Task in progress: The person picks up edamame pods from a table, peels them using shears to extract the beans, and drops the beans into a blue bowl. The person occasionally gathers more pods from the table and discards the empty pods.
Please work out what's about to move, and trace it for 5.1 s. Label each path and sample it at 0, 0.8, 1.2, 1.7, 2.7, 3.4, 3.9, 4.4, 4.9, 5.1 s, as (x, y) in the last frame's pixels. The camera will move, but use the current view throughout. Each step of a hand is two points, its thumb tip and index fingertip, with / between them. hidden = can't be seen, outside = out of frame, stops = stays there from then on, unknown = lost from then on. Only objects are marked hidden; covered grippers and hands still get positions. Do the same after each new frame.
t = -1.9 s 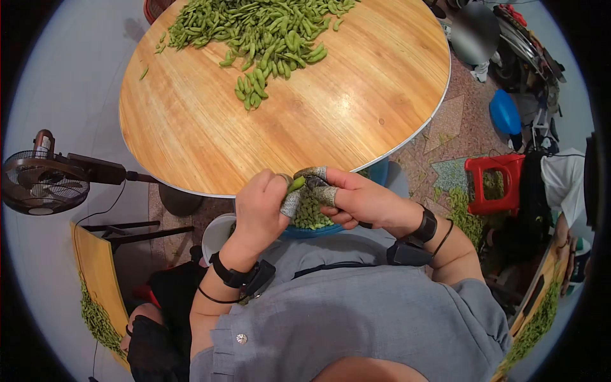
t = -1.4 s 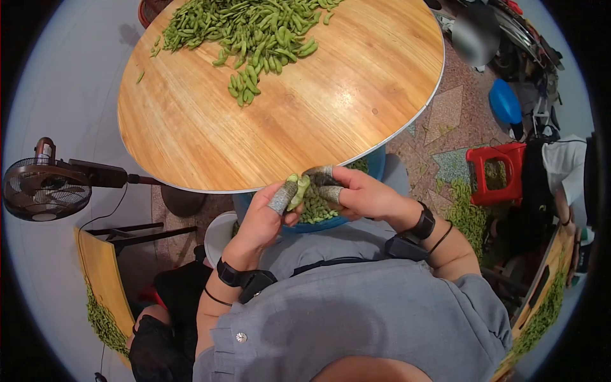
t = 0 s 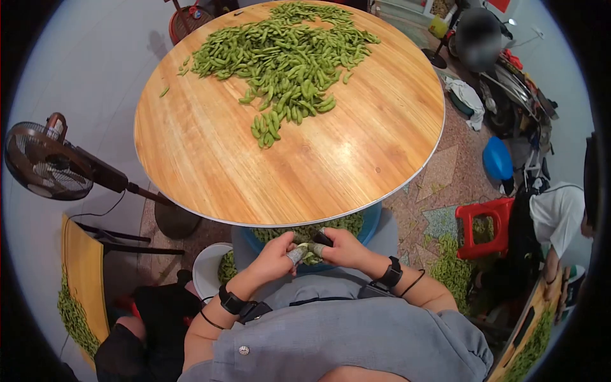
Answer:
small black shears: (324, 239) (318, 237) (324, 233) (310, 187) hidden (278, 126) (321, 133) (330, 229) (325, 221) (323, 227)
green edamame pod: (306, 251) (303, 257) (306, 243) (222, 267) hidden hidden hidden hidden hidden hidden
green edamame pod: hidden hidden hidden hidden hidden hidden hidden (312, 236) (312, 225) (306, 224)
bunch of green edamame pods: hidden hidden hidden hidden (254, 75) (274, 133) (279, 141) stops
left hand: (303, 252)/(303, 245) (296, 249)/(300, 248) (308, 257)/(306, 233) (219, 272)/(219, 260) (222, 281)/(222, 274) (231, 278)/(230, 270) (248, 273)/(245, 263) (307, 240)/(310, 244) (310, 240)/(314, 236) (304, 237)/(309, 234)
right hand: (317, 253)/(318, 247) (311, 249)/(306, 246) (318, 244)/(317, 236) (306, 199)/(303, 185) (242, 97)/(243, 83) (286, 136)/(279, 119) (320, 148)/(331, 144) (329, 241)/(322, 230) (322, 230)/(316, 225) (327, 238)/(316, 229)

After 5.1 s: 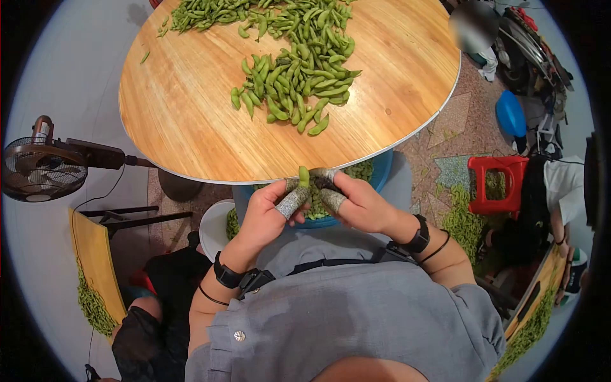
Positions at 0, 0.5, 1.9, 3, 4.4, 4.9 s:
small black shears: (325, 182) (321, 188) (327, 199) (331, 185) (342, 194) (341, 197)
green edamame pod: (304, 179) (301, 181) (308, 213) (317, 194) (322, 203) (319, 197)
left hand: (303, 194)/(309, 191) (301, 201)/(301, 190) (305, 210)/(307, 218) (308, 194)/(314, 191) (309, 197)/(314, 187) (313, 195)/(321, 194)
right hand: (329, 196)/(317, 185) (325, 205)/(308, 191) (316, 216)/(316, 205) (327, 196)/(326, 196) (333, 203)/(335, 203) (334, 207)/(338, 199)

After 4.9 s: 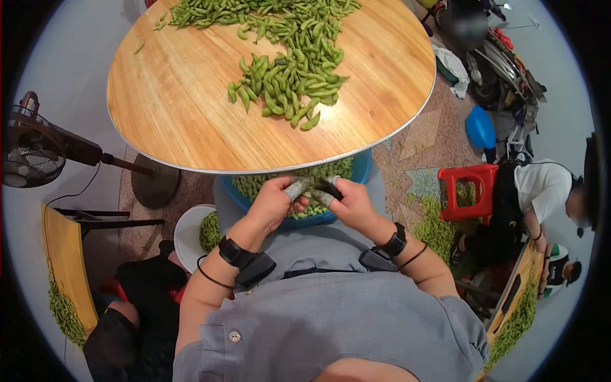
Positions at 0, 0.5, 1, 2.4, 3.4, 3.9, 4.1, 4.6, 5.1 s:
small black shears: (330, 189) (304, 95) (332, 146) (322, 167) (318, 180) (328, 178) (343, 169) (339, 168) (336, 173)
curved green edamame pod: (311, 122) (311, 122) (311, 122) (225, 212) (299, 183) (310, 180) (310, 179) (315, 186) (312, 188)
left hand: (303, 187)/(310, 187) (291, 185)/(295, 174) (285, 178)/(285, 164) (223, 223)/(225, 216) (294, 188)/(291, 189) (309, 183)/(313, 180) (306, 184)/(313, 182) (316, 187)/(317, 194) (312, 193)/(321, 195)
right hand: (324, 198)/(327, 192) (308, 105)/(314, 100) (325, 158)/(324, 143) (319, 178)/(312, 175) (320, 190)/(302, 181) (331, 182)/(314, 176) (337, 180)/(324, 173) (330, 178)/(329, 183) (334, 190)/(328, 190)

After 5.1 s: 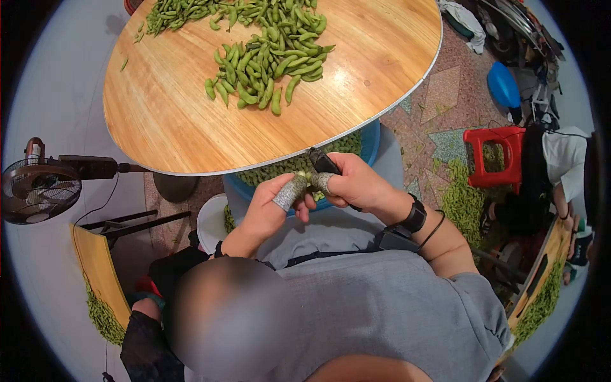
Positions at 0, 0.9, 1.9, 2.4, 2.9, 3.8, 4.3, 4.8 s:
small black shears: (323, 162) (317, 181) (319, 179) (273, 107) (314, 182) (303, 170) (307, 173) (310, 179)
curved green edamame pod: (304, 179) (306, 200) (275, 183) hidden hidden hidden hidden hidden
green edamame pod: (276, 100) (276, 100) (276, 100) (264, 101) (294, 186) (288, 166) (289, 166) (297, 178)
left hand: (299, 188)/(310, 188) (296, 215)/(307, 214) (279, 196)/(283, 184) (217, 231)/(210, 219) (289, 196)/(295, 197) (283, 184)/(289, 178) (285, 185)/(291, 178) (292, 194)/(286, 192)
right hand: (321, 183)/(316, 183) (319, 193)/(317, 182) (321, 188)/(318, 178) (275, 116)/(285, 108) (313, 193)/(300, 173) (310, 185)/(289, 175) (313, 187)/(298, 183) (317, 193)/(297, 182)

